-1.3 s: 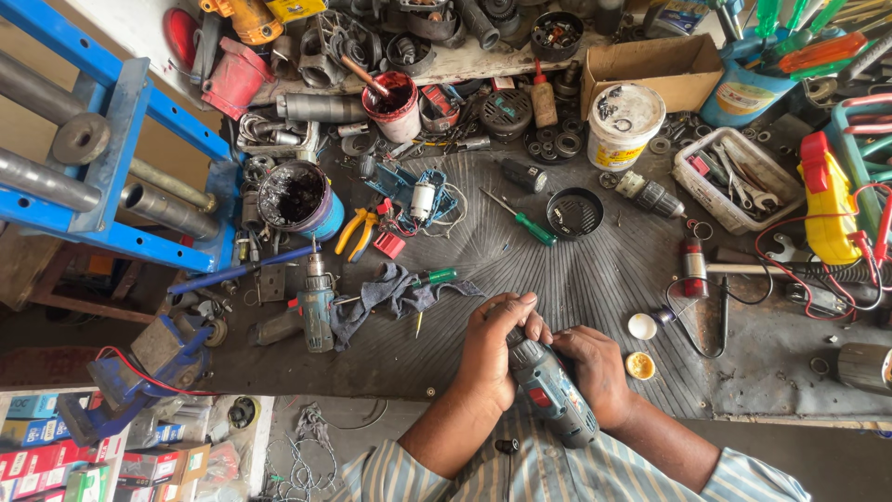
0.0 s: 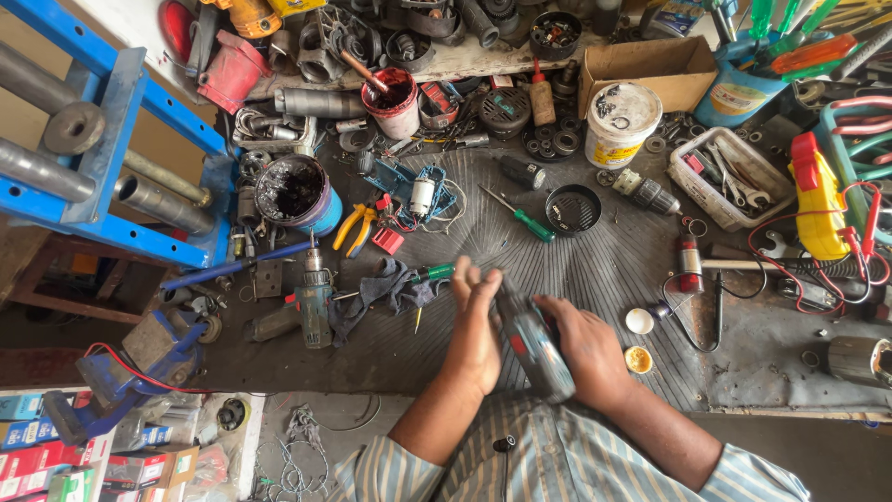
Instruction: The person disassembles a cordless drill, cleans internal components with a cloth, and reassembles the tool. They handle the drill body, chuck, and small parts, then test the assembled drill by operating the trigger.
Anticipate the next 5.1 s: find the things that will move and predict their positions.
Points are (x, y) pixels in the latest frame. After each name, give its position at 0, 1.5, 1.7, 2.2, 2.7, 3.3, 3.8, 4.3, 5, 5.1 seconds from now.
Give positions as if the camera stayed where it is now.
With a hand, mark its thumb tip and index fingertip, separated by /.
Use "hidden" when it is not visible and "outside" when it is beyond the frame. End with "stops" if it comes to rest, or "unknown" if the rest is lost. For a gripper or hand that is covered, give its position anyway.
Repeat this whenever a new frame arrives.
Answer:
teal and black cordless drill: (535, 349) (500, 266) (499, 266) (521, 290) (521, 290) (521, 290) (521, 290) (521, 290) (572, 299) (566, 301)
grey cleaning cloth: (383, 293) (353, 236) (342, 223) (392, 254) (418, 281) (486, 244) (544, 290) (531, 328) (531, 285) (532, 284)
long green-handled screwdriver: (426, 275) (406, 217) (387, 227) (431, 340) stops
left hand: (489, 275)/(470, 256) (343, 229)/(330, 223) (317, 202)/(315, 197) (373, 236)/(401, 228) (436, 249)/(462, 229) (428, 236)/(467, 195) (480, 249)/(490, 218) (552, 338)/(545, 301) (546, 275)/(536, 255) (530, 274)/(525, 264)
right hand: (549, 341)/(545, 295) (533, 303)/(546, 264) (528, 311)/(546, 273) (516, 292)/(527, 252) (525, 238)/(524, 231) (546, 210)/(539, 188) (638, 246)/(629, 225) (600, 350)/(611, 322) (559, 362)/(583, 324) (556, 358)/(565, 329)

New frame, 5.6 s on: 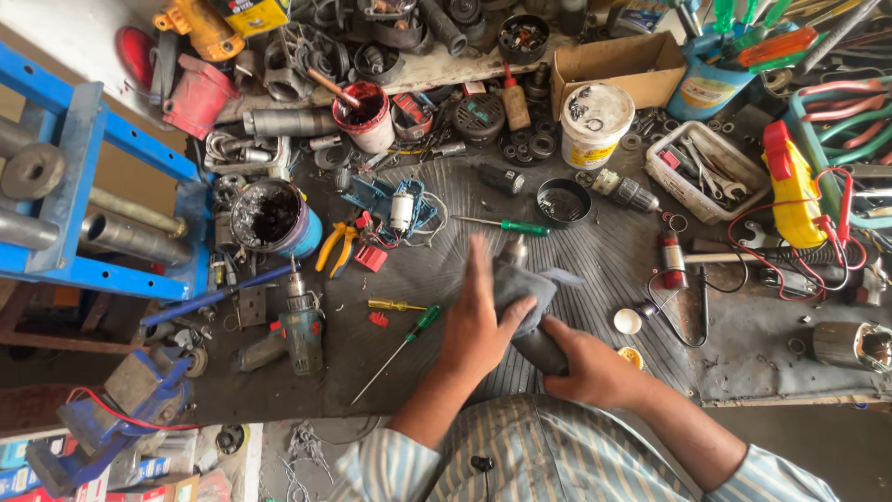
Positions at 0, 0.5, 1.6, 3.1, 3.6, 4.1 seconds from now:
teal and black cordless drill: (527, 318) (517, 321) (534, 290) (589, 348) (564, 349) (591, 316)
grey cleaning cloth: (521, 293) (520, 307) (487, 335) (546, 330) stops
black drill battery pack: hidden (572, 354) (594, 383) (536, 374) (516, 382) (479, 293)
left hand: (531, 303)/(491, 245) (511, 305)/(519, 280) (520, 312)/(511, 278) (552, 396)/(530, 341) (531, 396)/(510, 359) (477, 315)/(466, 292)
right hand: (546, 384)/(535, 328) (562, 379)/(539, 329) (593, 338)/(550, 320) (545, 401)/(536, 319) (538, 400)/(520, 338) (559, 326)/(571, 300)

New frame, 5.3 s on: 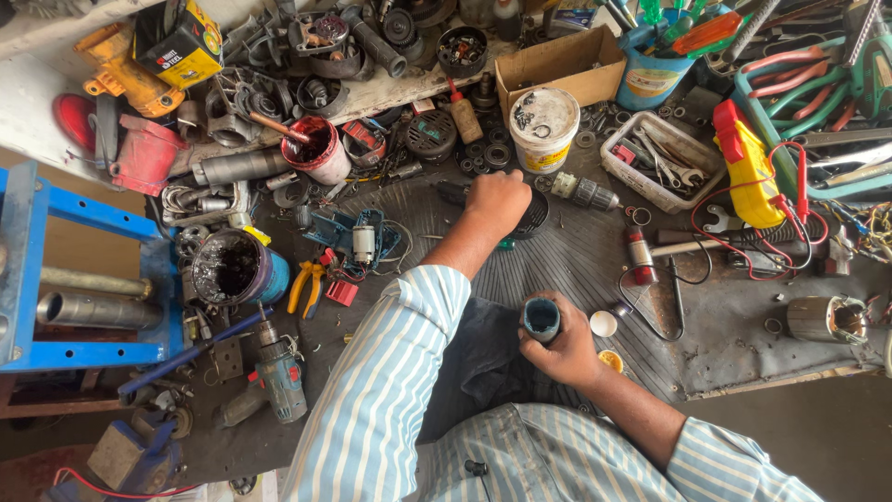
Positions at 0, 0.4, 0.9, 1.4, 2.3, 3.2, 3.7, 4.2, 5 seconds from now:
teal and black cordless drill: (541, 322) (542, 320) (539, 314) (509, 296) (508, 296) (511, 297) (519, 293) (521, 293) (565, 341)
left hand: (520, 190)/(520, 193) (526, 195)/(522, 195) (517, 273)/(515, 266) (489, 287)/(490, 270) (496, 276)/(504, 256) (494, 294)/(494, 294) (507, 274)/(510, 273) (510, 270)/(510, 275) (531, 187)/(528, 192)
right hand: (524, 336)/(527, 309) (525, 331)/(529, 306) (522, 329)/(526, 302) (501, 314)/(501, 279) (498, 315)/(500, 275) (492, 311)/(499, 280) (504, 311)/(508, 289) (509, 313)/(511, 286) (531, 354)/(558, 307)

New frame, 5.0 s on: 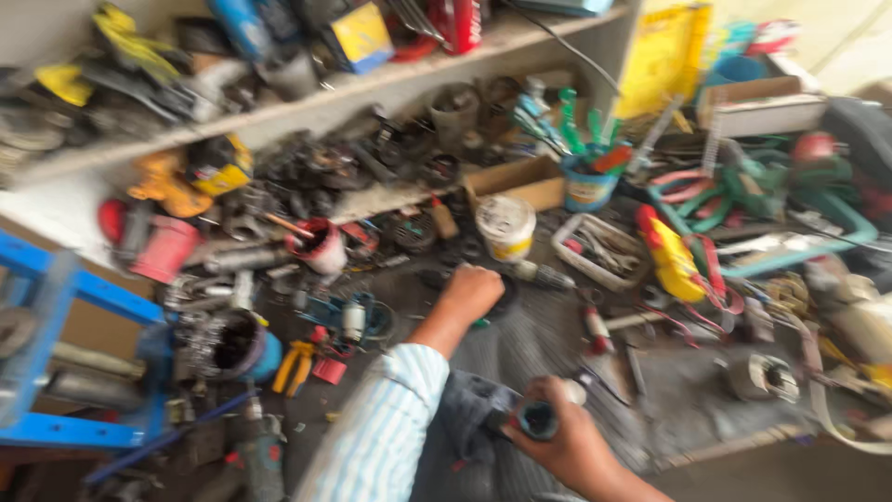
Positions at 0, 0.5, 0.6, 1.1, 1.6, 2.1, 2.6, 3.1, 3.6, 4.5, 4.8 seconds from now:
teal and black cordless drill: (537, 417) (527, 437) (524, 434) (506, 419) (491, 413) (486, 413) (488, 419) (487, 422) (483, 416) stops
left hand: (499, 279)/(497, 284) (515, 276)/(514, 267) (511, 295)/(511, 279) (491, 399)/(488, 391) (476, 392)/(475, 386) (474, 394)/(467, 389) (473, 405)/(469, 396) (473, 406)/(468, 394) (465, 403)/(464, 391) (465, 399)/(461, 390) (469, 406)/(465, 397)
right hand: (506, 432)/(528, 384) (503, 459)/(498, 434) (500, 460)/(501, 438) (485, 431)/(494, 403) (473, 426)/(479, 396) (466, 426)/(475, 397) (464, 433)/(476, 398) (465, 437)/(481, 407) (464, 430)/(474, 401) stops

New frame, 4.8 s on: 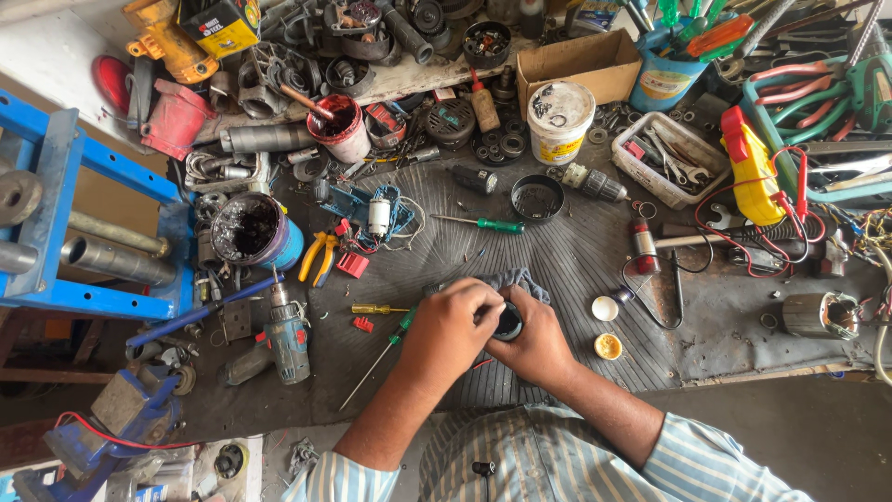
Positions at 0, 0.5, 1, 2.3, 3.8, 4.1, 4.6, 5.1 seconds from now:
teal and black cordless drill: (506, 322) (505, 324) (504, 327) (553, 287) hidden hidden (516, 279) (499, 276)
right hand: (485, 334)/(497, 303) (483, 335)/(498, 310) (483, 341)/(493, 307) (520, 299)/(531, 280) unknown

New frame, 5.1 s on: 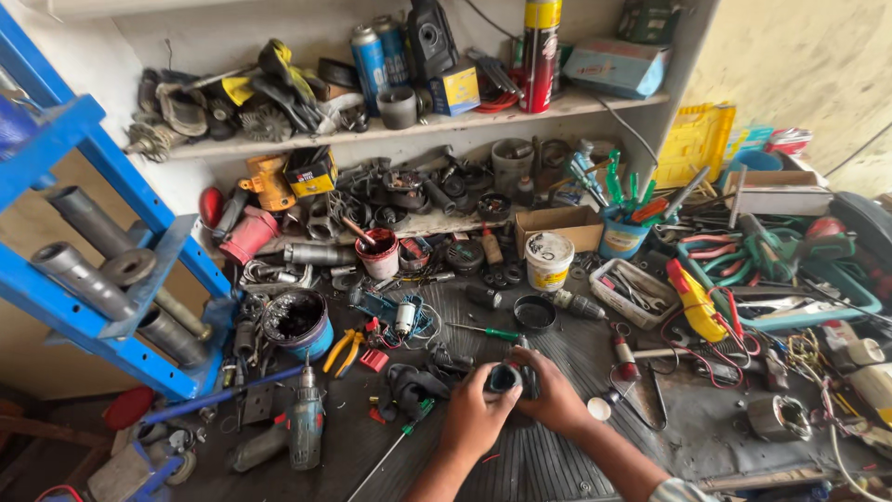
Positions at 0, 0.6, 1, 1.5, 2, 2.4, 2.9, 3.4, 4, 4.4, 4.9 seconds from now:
teal and black cordless drill: (505, 381) (500, 424) (514, 426) (515, 420) (508, 423) (535, 406) (541, 414) (529, 415) (525, 414) (526, 412) (532, 404)
black drill battery pack: (452, 363) (452, 363) (452, 363) (452, 363) (452, 363) (450, 364) (467, 362) (509, 422) (511, 418) (519, 413) (524, 420)
left hand: (525, 380)/(505, 359) (506, 452)/(486, 404) (505, 455)/(494, 413) (507, 451)/(495, 406) (500, 454)/(494, 406) (464, 372)/(455, 334) (470, 379)/(469, 352) (502, 453)/(502, 410) (487, 455)/(505, 434) (498, 447)/(517, 414) (536, 461)/(523, 389)
right hand: (501, 394)/(504, 335) (515, 445)/(499, 373) (528, 455)/(532, 416) (523, 447)/(528, 384) (525, 444)/(499, 383) (524, 423)/(525, 376) (512, 430)/(525, 412) (504, 441)/(512, 409) (501, 442)/(508, 410) (502, 441)/(509, 411) (498, 446)/(500, 404)

